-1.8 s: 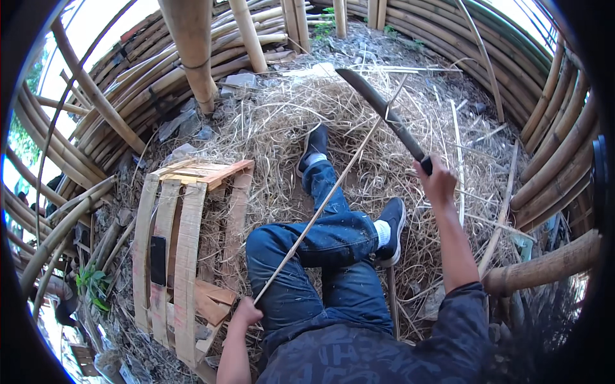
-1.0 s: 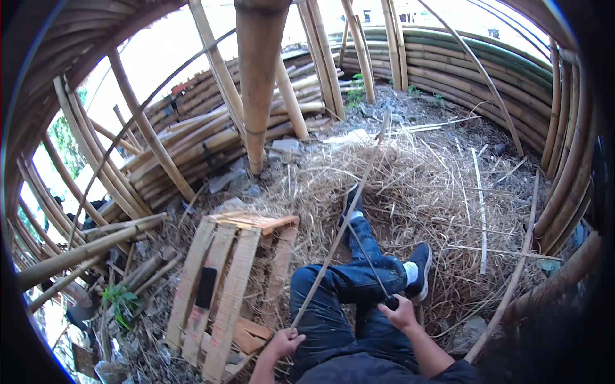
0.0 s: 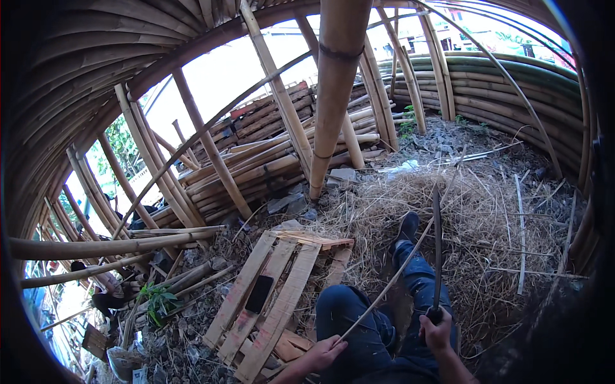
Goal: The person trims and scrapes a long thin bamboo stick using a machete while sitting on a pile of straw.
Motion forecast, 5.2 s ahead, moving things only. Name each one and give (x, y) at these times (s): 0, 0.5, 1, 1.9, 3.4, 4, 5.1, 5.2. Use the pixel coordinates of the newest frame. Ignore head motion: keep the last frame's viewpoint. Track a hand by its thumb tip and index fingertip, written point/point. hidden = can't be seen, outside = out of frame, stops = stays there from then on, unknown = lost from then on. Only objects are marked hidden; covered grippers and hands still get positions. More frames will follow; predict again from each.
machete with black handle: (438, 259) (445, 203) (426, 194) (412, 237) (400, 247) (398, 240) (402, 249) (405, 241)
long thin bamboo stick: (407, 259) (422, 243) (425, 226) (410, 262) (403, 264) (407, 260) (403, 258) (402, 264)
left hand: (344, 342)/(339, 349) (346, 329)/(339, 332) (364, 272)/(355, 277) (335, 329)/(330, 336) (334, 337)/(325, 348) (334, 337)/(323, 348) (324, 340)/(320, 344) (326, 340)/(320, 346)
right hand: (421, 317)/(427, 318) (446, 295)/(454, 293) (438, 234)/(446, 236) (452, 247)/(456, 241) (442, 251)/(447, 247) (440, 253)/(444, 249) (439, 255)/(444, 251) (443, 249)/(448, 246)

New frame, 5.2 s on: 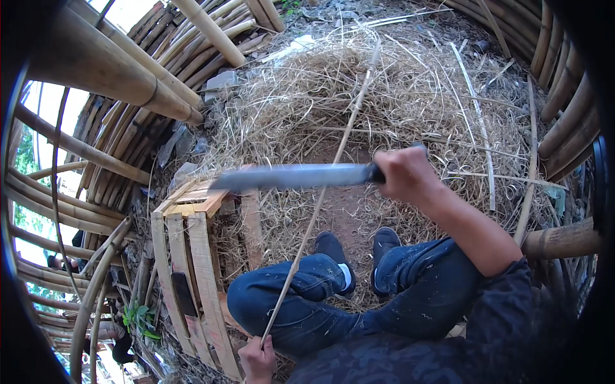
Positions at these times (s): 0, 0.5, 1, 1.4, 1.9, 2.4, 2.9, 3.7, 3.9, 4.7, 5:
machete with black handle: (312, 176) (324, 146) (334, 114) (317, 194) (334, 140) (379, 84) (327, 225) (374, 96) (365, 112) (332, 146) (373, 120)
long thin bamboo stick: (323, 195) (326, 201) (331, 195) (329, 184) (339, 188) (338, 188) (339, 185) (340, 187) (335, 192) (335, 200) (335, 207)
right hand: (381, 175)/(388, 169) (394, 173)/(401, 166) (406, 147)/(412, 142) (385, 173)/(388, 165) (405, 157)/(411, 154) (429, 137)/(435, 136) (384, 194)/(382, 185) (391, 150)/(392, 153) (386, 160)/(396, 173) (381, 187)/(391, 192) (389, 162)/(400, 173)

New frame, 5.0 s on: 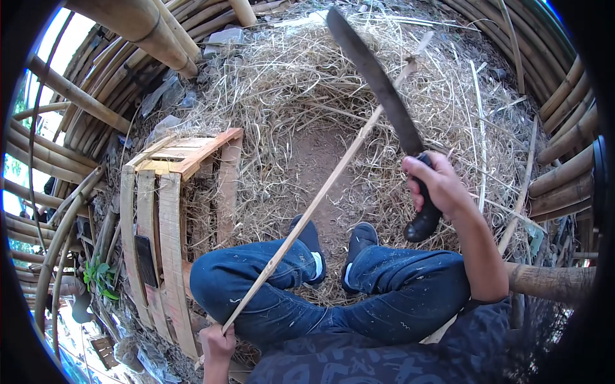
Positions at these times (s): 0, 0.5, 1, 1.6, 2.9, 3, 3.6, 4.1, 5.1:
machete with black handle: (396, 113) (371, 138) (401, 111) (357, 153) (328, 154) (359, 118) (298, 202) (282, 209) (291, 239)
long thin bamboo stick: (322, 193) (312, 193) (324, 196) (304, 198) (287, 205) (298, 202) (286, 213) (276, 203) (270, 214)
left hand: (233, 323)/(225, 333) (230, 324)/(225, 332) (231, 324)/(226, 330) (229, 326)/(225, 331) (235, 322)/(230, 330) (236, 321)/(231, 329) (236, 321)/(231, 330) (235, 319)/(231, 327) (240, 315)/(235, 326)
right hand: (403, 163)/(411, 177) (381, 182)/(391, 198) (402, 165)/(405, 179) (375, 199)/(383, 206) (368, 199)/(374, 209) (376, 182)/(379, 196) (352, 234)/(360, 238) (354, 237)/(362, 237) (357, 262)/(364, 261)

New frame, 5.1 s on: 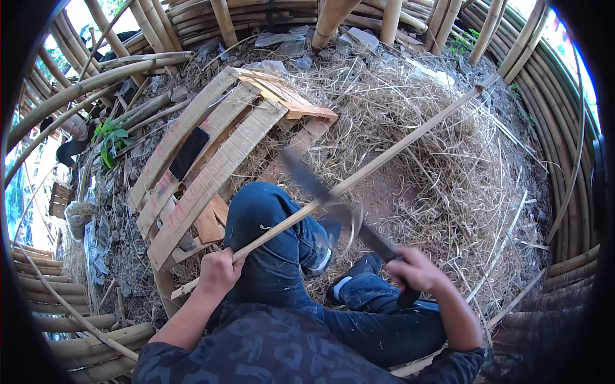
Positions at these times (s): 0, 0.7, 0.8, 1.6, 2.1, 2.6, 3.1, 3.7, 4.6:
machete with black handle: (350, 219) (431, 154) (437, 151) (470, 146) (473, 146) (448, 150) (418, 159) (325, 199) (444, 158)
long thin bamboo stick: (336, 191) (359, 187) (361, 188) (365, 174) (378, 176) (365, 178) (352, 178) (353, 173) (350, 183)
left hand: (245, 254)/(231, 261) (244, 254)/(229, 262) (243, 254)/(228, 262) (233, 252)/(218, 259) (235, 251)/(219, 258) (236, 251)/(220, 259) (238, 252)/(222, 260) (239, 252)/(223, 261) (243, 252)/(228, 261)
right hand: (388, 266)/(390, 270) (437, 222)/(432, 224) (442, 218)/(436, 220) (458, 180)/(454, 192) (460, 180)/(452, 192) (431, 190)/(427, 200) (411, 203)/(408, 211) (364, 240)/(368, 244) (432, 194)/(424, 206)

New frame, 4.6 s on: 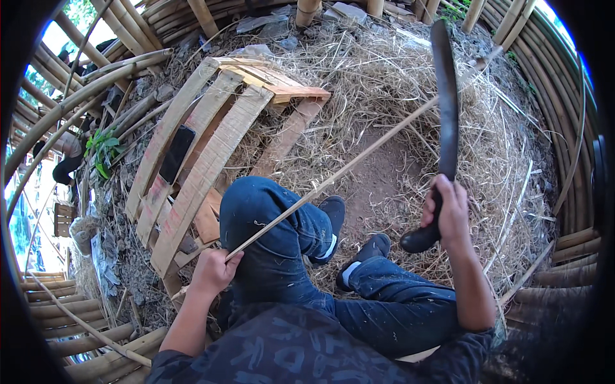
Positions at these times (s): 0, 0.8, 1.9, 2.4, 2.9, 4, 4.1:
machete with black handle: (449, 134) (356, 162) (471, 131) (471, 134) (465, 133) (460, 128) (467, 122)
long thin bamboo stick: (348, 167) (340, 159) (365, 157) (366, 153) (362, 147) (357, 147) (362, 140)
right hand: (438, 175)/(430, 188) (372, 218)/(372, 223) (451, 169)/(455, 174) (448, 184)/(453, 180) (442, 186)/(446, 183) (443, 187)/(448, 182) (451, 182)/(455, 177)

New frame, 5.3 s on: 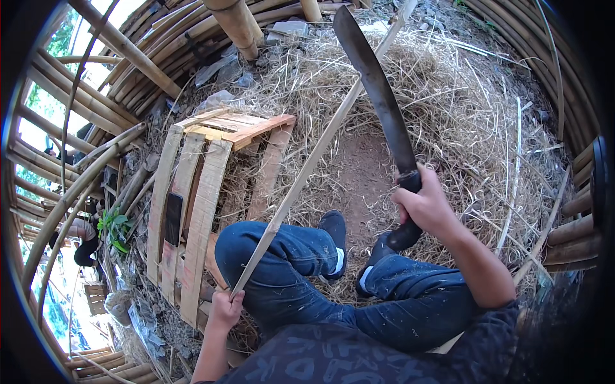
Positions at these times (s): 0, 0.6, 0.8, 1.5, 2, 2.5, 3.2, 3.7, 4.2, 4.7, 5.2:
machete with black handle: (393, 125) (405, 119) (372, 131) (373, 139) (364, 138) (320, 152) (347, 157) (324, 170) (312, 176) (301, 193) (296, 206)
long thin bamboo stick: (315, 156) (325, 160) (311, 159) (313, 158) (310, 164) (307, 157) (314, 159) (311, 162) (302, 164) (309, 166) (319, 169)
right hand: (399, 190)/(399, 178) (393, 195)/(393, 181) (392, 200)/(390, 184) (383, 205)/(386, 195) (394, 202)/(395, 191) (382, 211)/(383, 205) (377, 211)/(380, 205) (369, 230)/(370, 221) (368, 235)/(369, 225) (366, 257)/(363, 244) (369, 261)/(365, 248)

